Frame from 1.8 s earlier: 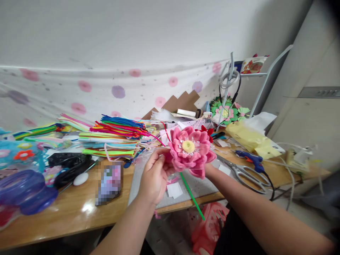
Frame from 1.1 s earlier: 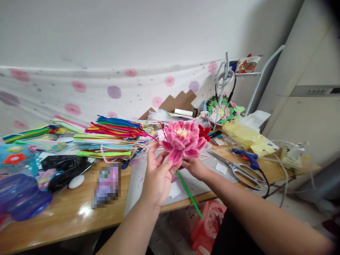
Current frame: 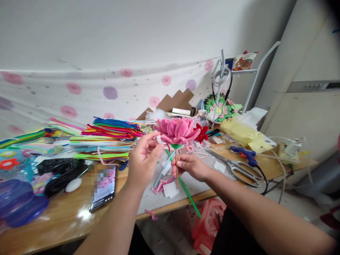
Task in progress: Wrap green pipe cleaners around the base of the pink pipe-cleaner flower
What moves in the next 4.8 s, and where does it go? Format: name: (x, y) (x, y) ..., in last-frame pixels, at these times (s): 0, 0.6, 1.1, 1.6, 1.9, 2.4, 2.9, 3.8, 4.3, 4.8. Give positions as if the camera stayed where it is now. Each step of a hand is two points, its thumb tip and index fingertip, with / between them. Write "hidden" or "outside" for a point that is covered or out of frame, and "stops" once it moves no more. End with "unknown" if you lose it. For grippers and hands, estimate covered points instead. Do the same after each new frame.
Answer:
left hand: (160, 145)/(158, 135) (166, 152)/(170, 149) (151, 138)/(151, 129) (163, 155)/(168, 154) (157, 163)/(150, 149) (159, 160)/(162, 159) (151, 155)/(151, 146) (170, 165)/(172, 167) (156, 158)/(154, 145) (170, 170)/(180, 164)
right hand: (176, 163)/(173, 166) (179, 164)/(176, 168) (181, 168)/(176, 172) (176, 168)/(174, 174) (181, 163)/(176, 168) (179, 165)/(177, 171) (183, 167)/(181, 174) (184, 165)/(183, 172) (186, 163)/(184, 172) (180, 165)/(181, 174)

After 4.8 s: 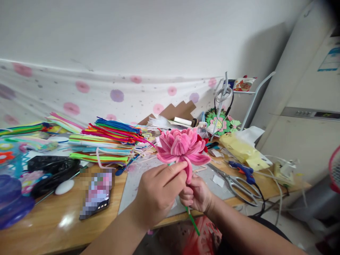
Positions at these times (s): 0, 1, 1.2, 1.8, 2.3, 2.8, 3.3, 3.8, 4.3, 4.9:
pink pipe-cleaner flower on a wooden stick: (182, 149) (183, 151) (185, 152) (189, 154) (164, 159) (160, 154) (164, 153) (165, 153) (168, 156) (167, 156)
left hand: (179, 179)/(189, 174) (177, 181)/(183, 172) (164, 171)/(167, 160) (161, 180)/(154, 173) (168, 174)/(169, 176) (157, 170)/(168, 169) (165, 172)/(173, 178) (169, 171)/(170, 173) (173, 172)/(174, 173) (164, 167)/(163, 164)
right hand: (185, 176)/(185, 185) (186, 177)/(185, 185) (188, 179)/(187, 187) (185, 183)/(186, 193) (172, 186)/(168, 198) (169, 188)/(167, 201) (172, 186)/(170, 198) (170, 173)/(168, 166) (171, 169)/(170, 167) (171, 167)/(169, 170)

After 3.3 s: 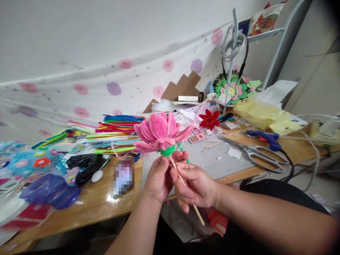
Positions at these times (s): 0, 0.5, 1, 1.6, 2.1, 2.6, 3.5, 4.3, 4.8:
pink pipe-cleaner flower on a wooden stick: (162, 136) (164, 136) (168, 138) (166, 139) (157, 140) (154, 141) (155, 139) stops
left hand: (165, 155)/(177, 159) (171, 154)/(174, 154) (177, 153)/(180, 154) (164, 151)/(165, 148) (160, 153)/(167, 149) (161, 153)/(165, 146) (167, 148)/(163, 141) (165, 146)/(168, 143) (161, 150)/(168, 150)
right hand: (175, 167)/(175, 178) (171, 155)/(170, 149) (171, 151)/(171, 149) (169, 150)/(170, 152) (166, 151)/(173, 145) (169, 152)/(166, 147) (172, 147)/(172, 152) (175, 146)/(172, 145) (165, 153)/(166, 147)

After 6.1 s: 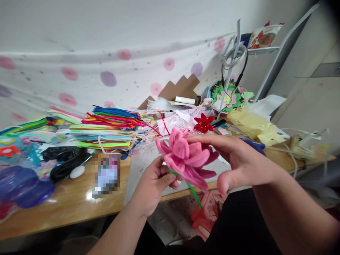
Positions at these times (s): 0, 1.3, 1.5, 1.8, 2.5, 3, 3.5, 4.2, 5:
pink pipe-cleaner flower on a wooden stick: (186, 159) (186, 159) (187, 161) (183, 159) (183, 159) (184, 155) (181, 154) (179, 156) (178, 156)
blue hot glue gun: (256, 147) (256, 147) (256, 147) (256, 147) (256, 147) (252, 145) (256, 146) (227, 145) (224, 144)
left hand: (178, 173)/(175, 165) (185, 149)/(187, 150) (187, 149)/(189, 150) (185, 143)/(186, 145) (183, 143)/(185, 145) (181, 141)/(182, 142) (171, 134)/(172, 134) (174, 136)/(175, 139) (174, 137)/(175, 139)
right hand: (211, 198)/(186, 142) (198, 153)/(202, 153) (192, 154)/(193, 150) (186, 156)/(187, 153) (188, 155)/(186, 154) (239, 143)/(242, 144) (252, 146)/(259, 149) (208, 153)/(210, 150) (205, 150)/(216, 150)

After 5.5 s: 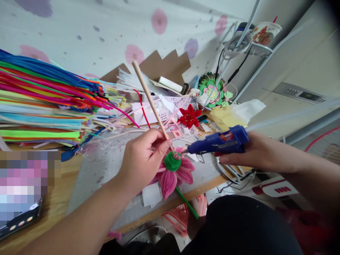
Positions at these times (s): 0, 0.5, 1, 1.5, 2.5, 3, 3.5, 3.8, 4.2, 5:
pink pipe-cleaner flower on a wooden stick: (173, 168) (177, 167) (178, 170) (177, 166) (174, 166) (174, 166) (174, 166) (174, 145) (166, 131) (159, 148)
blue hot glue gun: (222, 142) (242, 142) hidden hidden hidden hidden hidden hidden hidden hidden
left hand: (168, 141)/(169, 143) (176, 147)/(176, 149) (184, 151)/(182, 146) (179, 164)/(178, 156) (179, 165)/(175, 158) (179, 165)/(174, 156) (178, 165)/(176, 156) (171, 151)/(164, 134) (141, 151)/(196, 151) unknown
right hand: (221, 157)/(222, 149) (236, 138)/(240, 148) (203, 136)/(191, 114) (194, 111)/(197, 120) (190, 122)/(193, 129) (188, 122)/(191, 128) (182, 135)/(185, 139) (211, 147)/(206, 148) unknown

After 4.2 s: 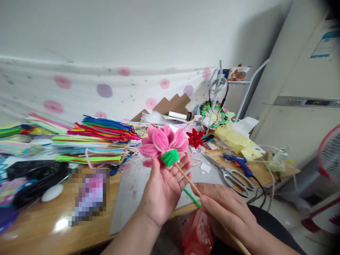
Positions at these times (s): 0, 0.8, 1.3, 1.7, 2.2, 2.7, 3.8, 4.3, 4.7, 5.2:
pink pipe-cleaner flower on a wooden stick: (164, 146) (165, 155) (158, 166) (156, 167) (156, 167) (157, 167) (138, 159) (164, 143) (159, 147) (175, 152)
left hand: (157, 155)/(182, 156) (141, 179)/(151, 158) (148, 175)/(148, 155) (146, 172)/(147, 159) (149, 173)/(149, 163) (151, 170)/(150, 163) (138, 162)/(135, 158) (129, 157)/(136, 158) (169, 178)/(173, 187) (175, 189)/(177, 197)

